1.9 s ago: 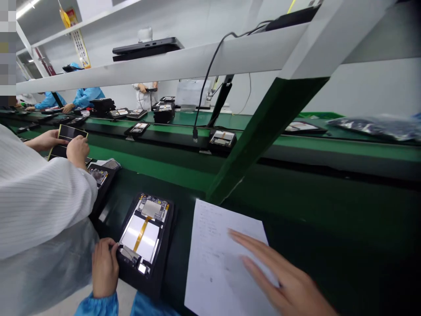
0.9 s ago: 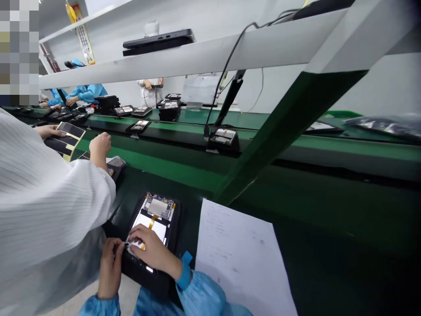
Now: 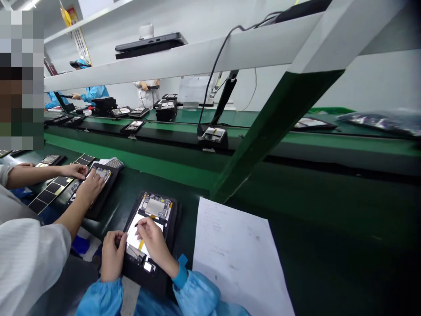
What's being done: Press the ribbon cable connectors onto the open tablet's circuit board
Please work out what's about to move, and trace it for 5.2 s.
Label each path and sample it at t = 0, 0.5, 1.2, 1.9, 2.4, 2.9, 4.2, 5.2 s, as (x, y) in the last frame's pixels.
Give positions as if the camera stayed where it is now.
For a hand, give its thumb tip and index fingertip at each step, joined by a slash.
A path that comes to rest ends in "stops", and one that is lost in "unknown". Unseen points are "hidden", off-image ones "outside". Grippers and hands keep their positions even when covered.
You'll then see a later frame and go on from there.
left hand: (127, 232)/(124, 236) (125, 244)/(124, 245) (124, 242)/(123, 243) (124, 258)/(125, 248) (123, 260)/(124, 250) unknown
right hand: (137, 225)/(138, 227) (137, 226)/(137, 227) (132, 242)/(126, 236) (130, 242)/(123, 238) (128, 241)/(127, 243) (127, 245)/(125, 247) stops

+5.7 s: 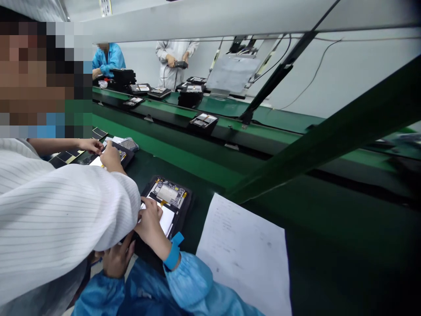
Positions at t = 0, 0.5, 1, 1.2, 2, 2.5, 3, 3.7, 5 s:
left hand: (127, 237)/(129, 231) (130, 237)/(132, 230) (130, 237)/(134, 231) (131, 235)/(135, 229) (129, 230)/(134, 221) (127, 231)/(130, 221) (127, 234)/(131, 224) (124, 234)/(130, 224) (122, 217)/(132, 211)
right hand: (133, 223)/(133, 225) (138, 224)/(135, 226) (138, 222)/(136, 224) (138, 220)/(139, 222) (140, 218)/(142, 212) (142, 220)/(136, 213) (137, 221)/(134, 214) (168, 218)/(164, 209) (168, 248)/(182, 228)

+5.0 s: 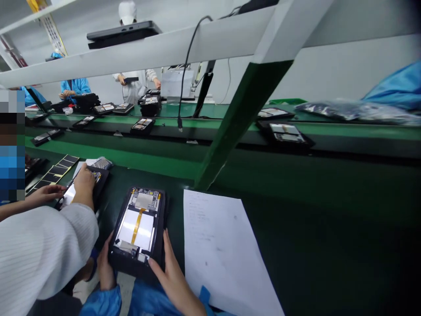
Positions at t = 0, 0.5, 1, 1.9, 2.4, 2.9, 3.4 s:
open tablet in black tray: (137, 229) (156, 235) stops
right hand: (154, 257)/(165, 232) (171, 259)/(184, 239) (194, 261)/(196, 238) (205, 260)/(211, 239) stops

